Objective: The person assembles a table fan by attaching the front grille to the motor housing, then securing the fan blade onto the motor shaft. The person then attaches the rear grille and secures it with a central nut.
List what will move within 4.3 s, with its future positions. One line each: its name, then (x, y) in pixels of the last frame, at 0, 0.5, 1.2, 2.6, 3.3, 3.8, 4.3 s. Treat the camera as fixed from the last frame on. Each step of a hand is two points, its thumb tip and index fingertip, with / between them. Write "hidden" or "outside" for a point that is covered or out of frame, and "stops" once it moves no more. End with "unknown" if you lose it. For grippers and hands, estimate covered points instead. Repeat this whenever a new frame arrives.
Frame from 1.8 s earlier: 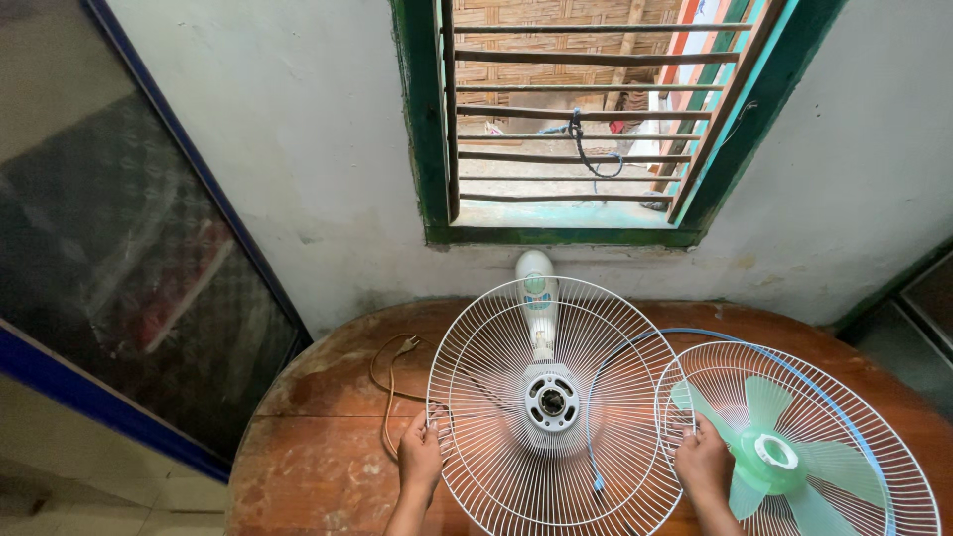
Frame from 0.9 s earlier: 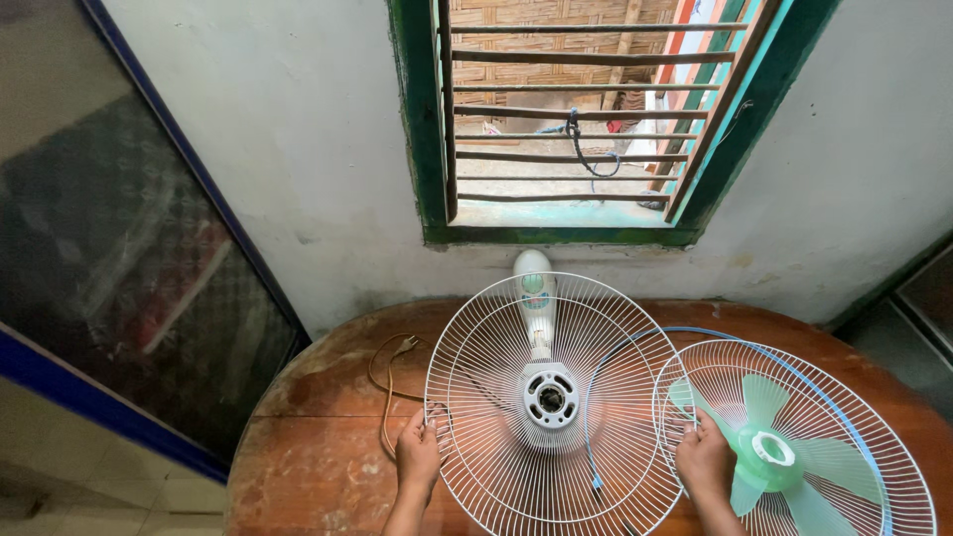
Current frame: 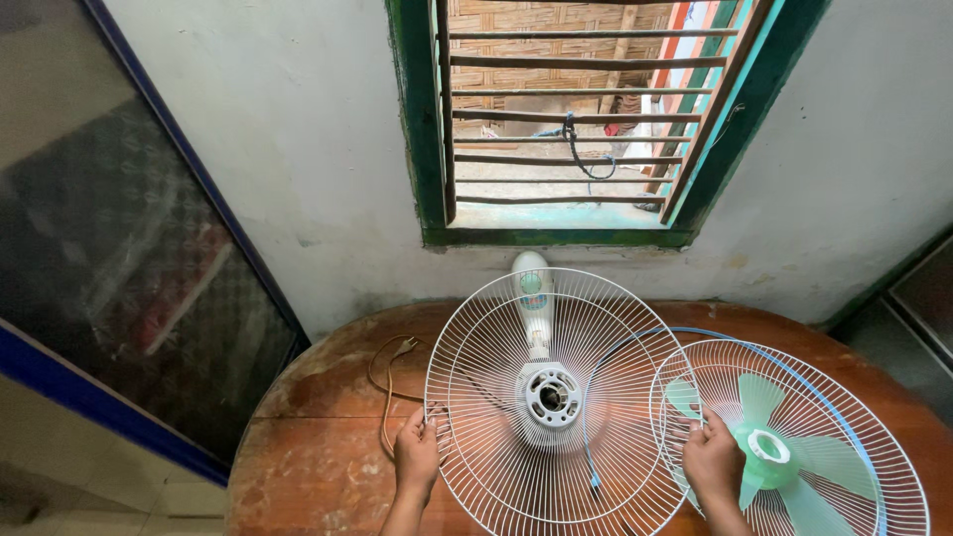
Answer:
white wire fan grille with perforated hub: (555, 399) (562, 398) (569, 397) (621, 404) (614, 400) (629, 401) (658, 408)
left hand: (434, 418)/(440, 402) (438, 412)/(439, 396) (443, 403)/(447, 386) (489, 386)/(496, 370) (482, 389)/(488, 373) (496, 381)/(501, 365) (526, 381)/(530, 365)
right hand: (694, 427)/(697, 407) (702, 427)/(708, 407) (713, 433)/(715, 411) (772, 463)/(770, 443) (768, 457)/(767, 437) (784, 466)/(781, 444) (821, 489)/(822, 470)

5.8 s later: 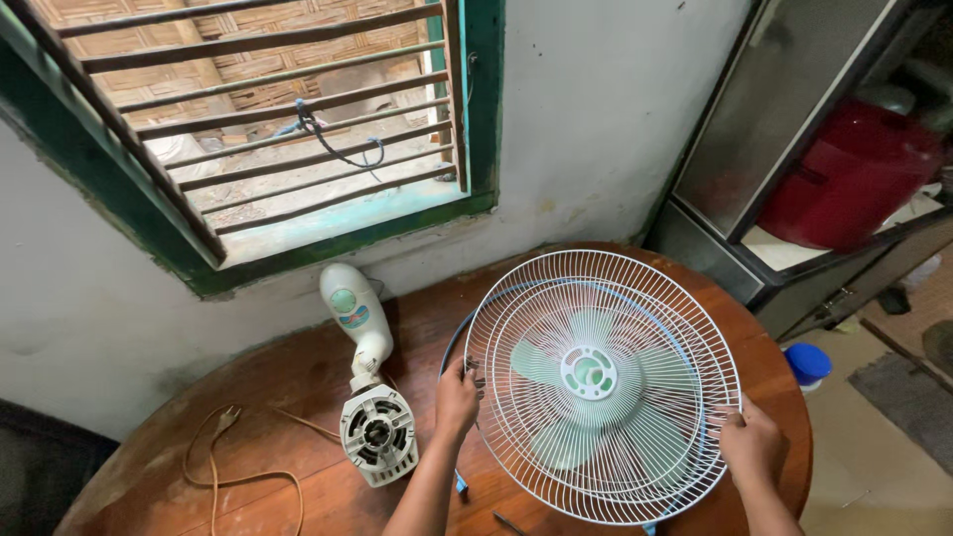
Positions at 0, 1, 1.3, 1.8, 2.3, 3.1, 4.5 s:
left hand: (472, 370)/(472, 357) (483, 370)/(480, 366) (486, 370)/(483, 366) (484, 371)/(483, 364) (487, 371)/(484, 359) (490, 365)/(476, 346) (492, 357)/(481, 339)
right hand: (734, 413)/(725, 392) (733, 412)/(727, 390) (730, 412)/(720, 400) (725, 408)/(719, 396) (726, 404)/(721, 394) (726, 394)/(740, 376) (602, 349)/(615, 328)

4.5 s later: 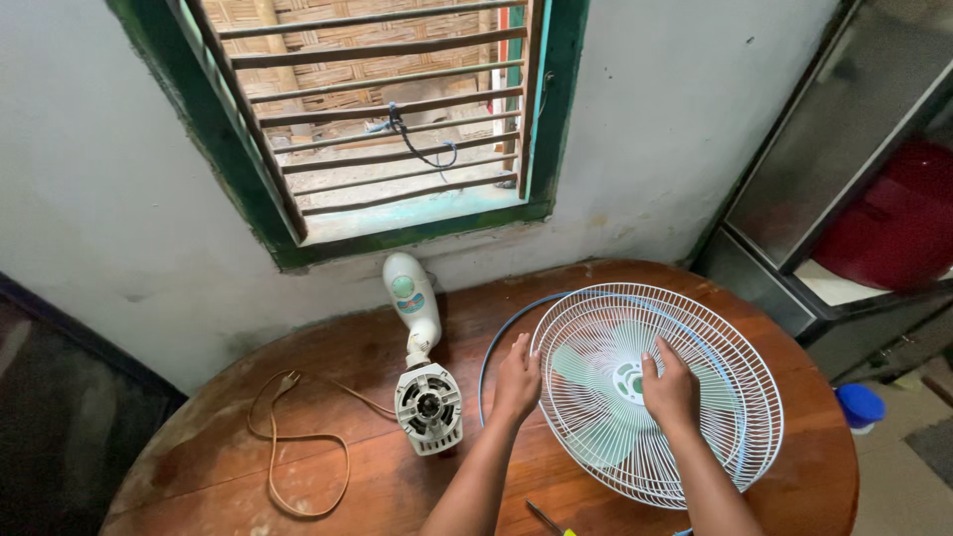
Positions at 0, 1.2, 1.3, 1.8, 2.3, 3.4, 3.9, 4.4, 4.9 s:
left hand: (537, 351)/(525, 334) (449, 350)/(436, 332) (440, 355)/(427, 337) (405, 366)/(393, 350) (407, 381)/(396, 364) (432, 427)/(420, 384) stops
right hand: (644, 356)/(658, 338) (528, 335)/(537, 315) (518, 336)/(527, 315) (473, 341)/(481, 320) (460, 358)/(466, 337) (433, 419)/(427, 382) (432, 416)/(430, 382) (432, 416)/(430, 382) (433, 417)/(431, 373)

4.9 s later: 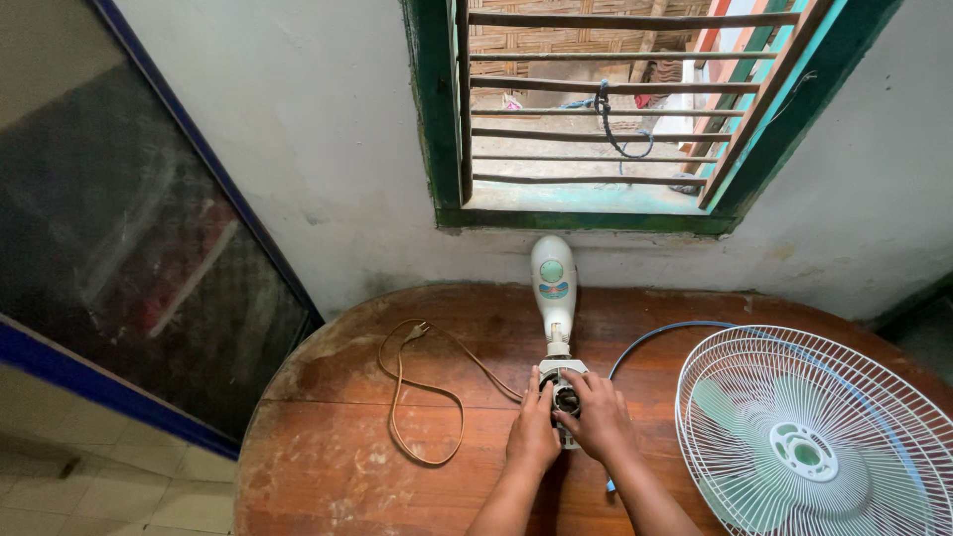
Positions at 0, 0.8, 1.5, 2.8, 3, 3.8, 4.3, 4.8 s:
left hand: (548, 428)/(549, 380) (551, 432)/(551, 383) (550, 434)/(543, 382) (554, 435)/(539, 383) (556, 434)/(541, 393) (556, 431)/(544, 404) (552, 432)/(551, 428) (548, 420)/(540, 387)
right hand: (558, 415)/(566, 370) (566, 424)/(577, 379) (567, 420)/(586, 386) (572, 424)/(589, 392) (572, 428)/(585, 415) (567, 427)/(581, 419) (572, 426)/(579, 423) (562, 417)/(583, 388)

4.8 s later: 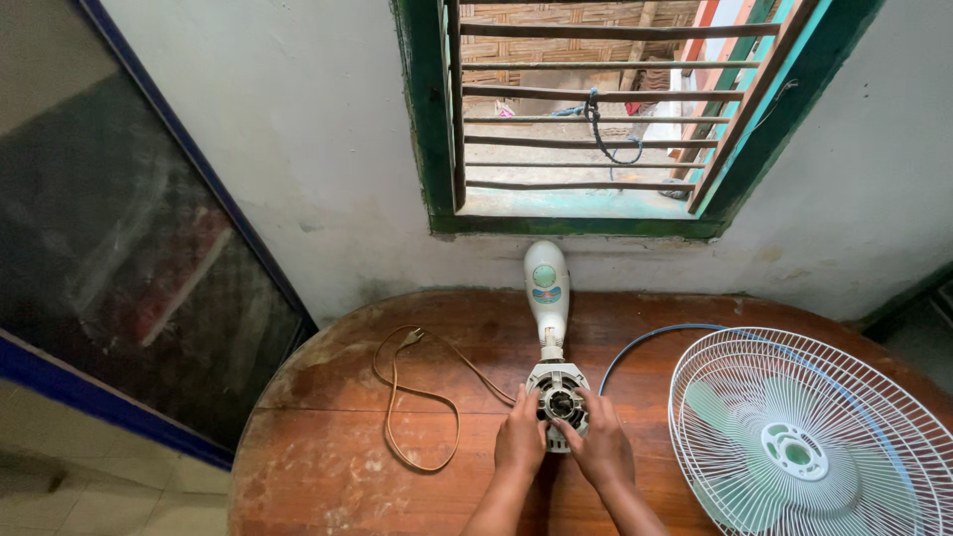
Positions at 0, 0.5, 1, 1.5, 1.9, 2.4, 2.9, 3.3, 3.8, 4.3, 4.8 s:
left hand: (544, 425)/(536, 392) (541, 420)/(538, 398) (539, 416)/(536, 391) (536, 414)/(538, 397) (545, 411)/(540, 393) (542, 423)/(547, 393) (545, 431)/(539, 386) (547, 438)/(536, 384) (560, 451)/(543, 385) (546, 444)/(539, 385) (546, 447)/(538, 379)
right hand: (558, 421)/(578, 393) (558, 422)/(570, 392) (581, 419)/(577, 389) (582, 413)/(579, 393) (577, 425)/(577, 384) (555, 422)/(560, 387) (569, 427)/(572, 386) (581, 428)/(579, 393) (568, 440)/(577, 417) (566, 445)/(576, 418) (554, 432)/(569, 387)

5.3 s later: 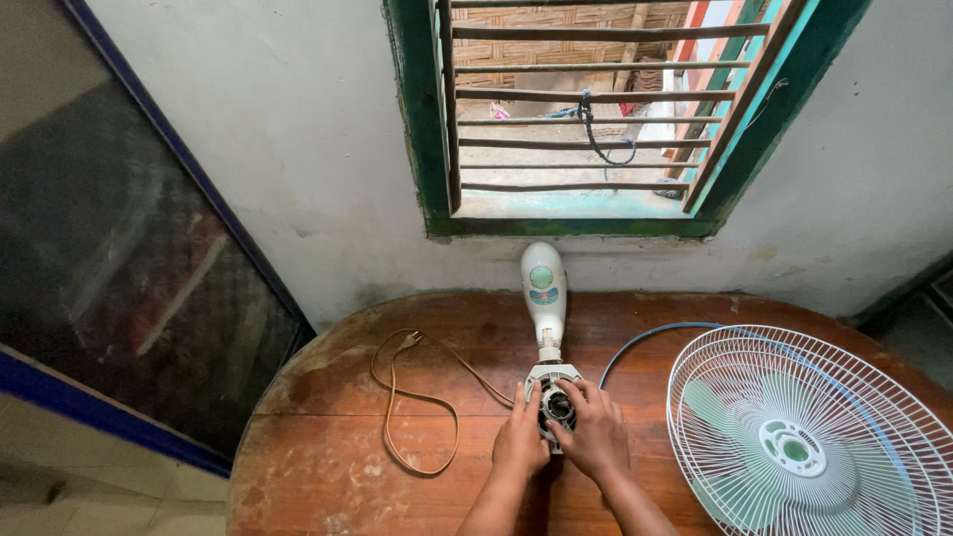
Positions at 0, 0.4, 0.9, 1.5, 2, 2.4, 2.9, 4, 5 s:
right hand: (550, 424)/(559, 379) (552, 420)/(554, 386) (561, 426)/(579, 411) (568, 433)/(575, 427) (566, 431)/(575, 434) (558, 429)/(577, 432) (564, 427)/(575, 430) (584, 403)/(592, 400) (577, 419)/(591, 405)

